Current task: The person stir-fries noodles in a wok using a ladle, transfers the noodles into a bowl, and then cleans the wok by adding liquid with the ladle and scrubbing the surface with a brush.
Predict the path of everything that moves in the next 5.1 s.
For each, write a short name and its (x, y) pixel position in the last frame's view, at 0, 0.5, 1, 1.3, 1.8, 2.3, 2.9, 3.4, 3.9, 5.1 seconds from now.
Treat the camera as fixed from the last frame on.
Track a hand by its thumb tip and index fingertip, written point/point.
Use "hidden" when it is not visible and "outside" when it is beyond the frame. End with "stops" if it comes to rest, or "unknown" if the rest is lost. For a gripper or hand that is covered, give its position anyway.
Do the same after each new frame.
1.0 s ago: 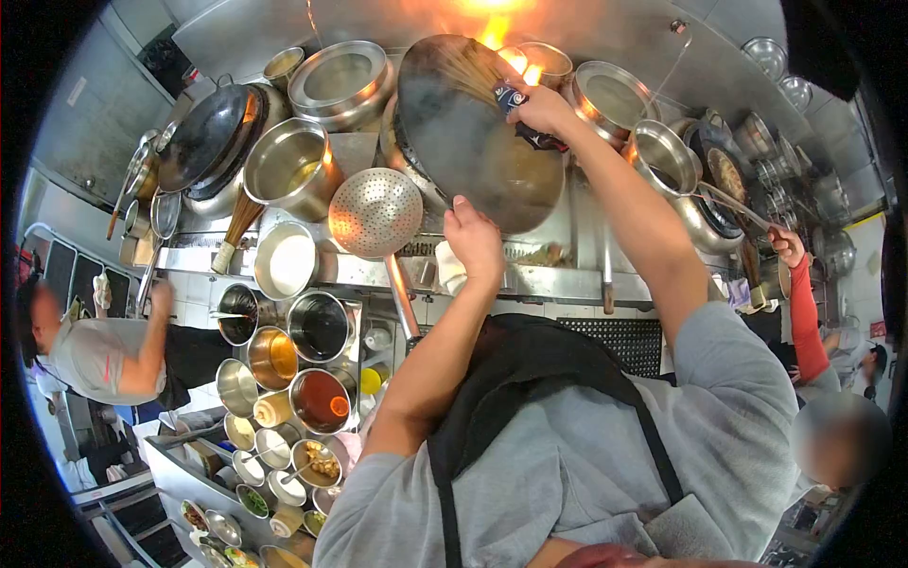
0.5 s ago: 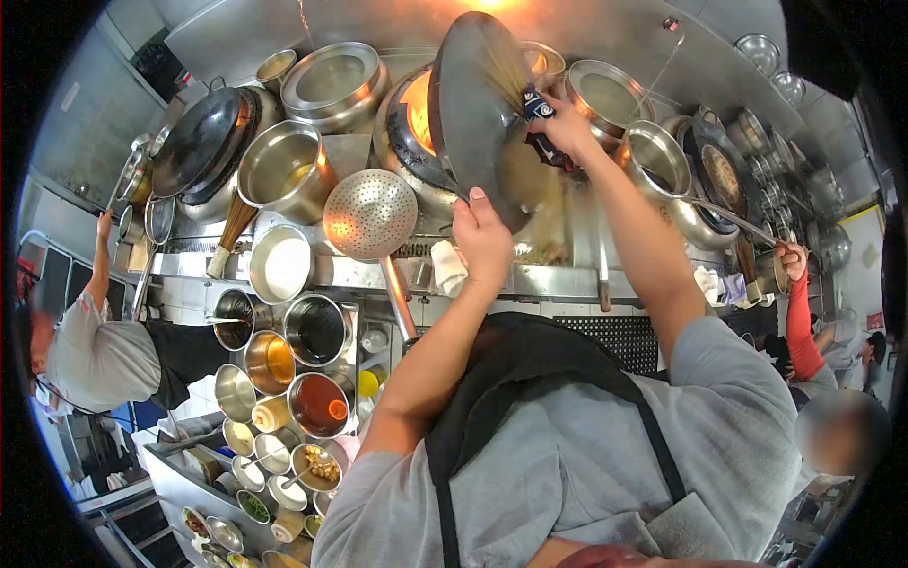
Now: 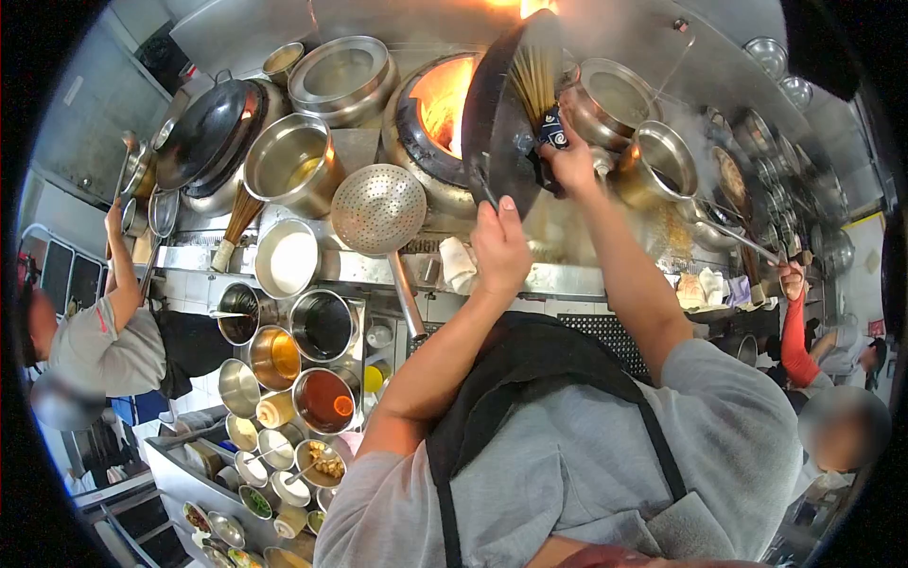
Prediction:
large black wok: (508, 116) (477, 114) (478, 100) stops
bamboo wok brush: (543, 111) (569, 100) (500, 129) (491, 98) (486, 81) (488, 101) (450, 102) (447, 125) (523, 66) (549, 87)
left hand: (506, 197)/(504, 217) (431, 153)/(440, 163) (491, 187)/(484, 186) (500, 181)/(493, 182) (500, 185)/(496, 186) (497, 188)/(496, 186) (506, 189)/(498, 172) (496, 188)/(495, 182) (498, 186)/(501, 181) (506, 189)/(506, 183)
right hand: (540, 149)/(558, 118) (570, 139)/(575, 116) (540, 144)/(523, 124) (514, 117)/(506, 98) (503, 102)/(503, 95) (511, 103)/(507, 95) (496, 90)/(485, 73) (490, 132)/(474, 114) (533, 100)/(524, 81) (550, 84)/(546, 65)

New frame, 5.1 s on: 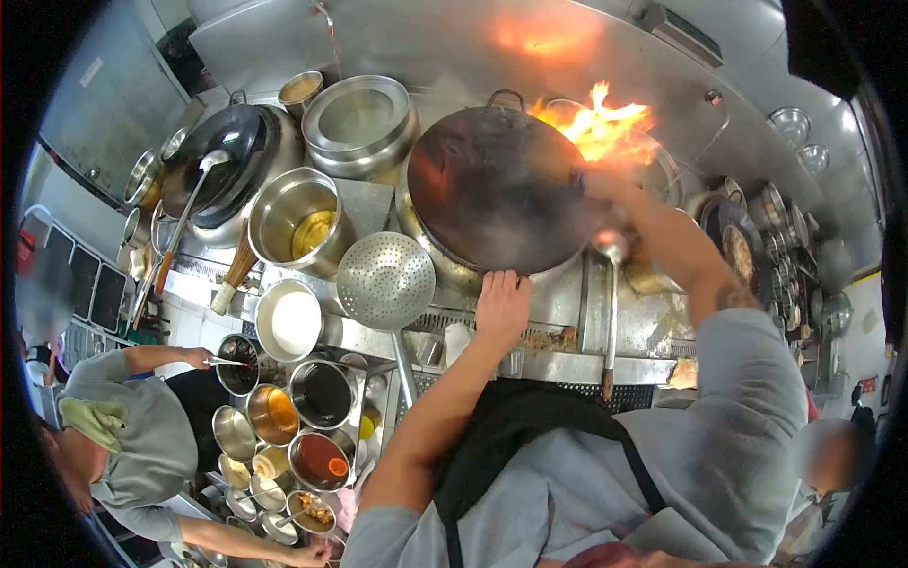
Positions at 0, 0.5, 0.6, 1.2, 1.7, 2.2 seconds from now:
bamboo wok brush: (579, 179) (509, 152) (498, 206) (511, 216) (593, 145) (529, 173)
right hand: (580, 177)/(578, 152) (550, 185)/(536, 151) (547, 200)/(528, 170) (564, 211)/(542, 186) (616, 190)/(607, 163) (581, 197)/(563, 168)

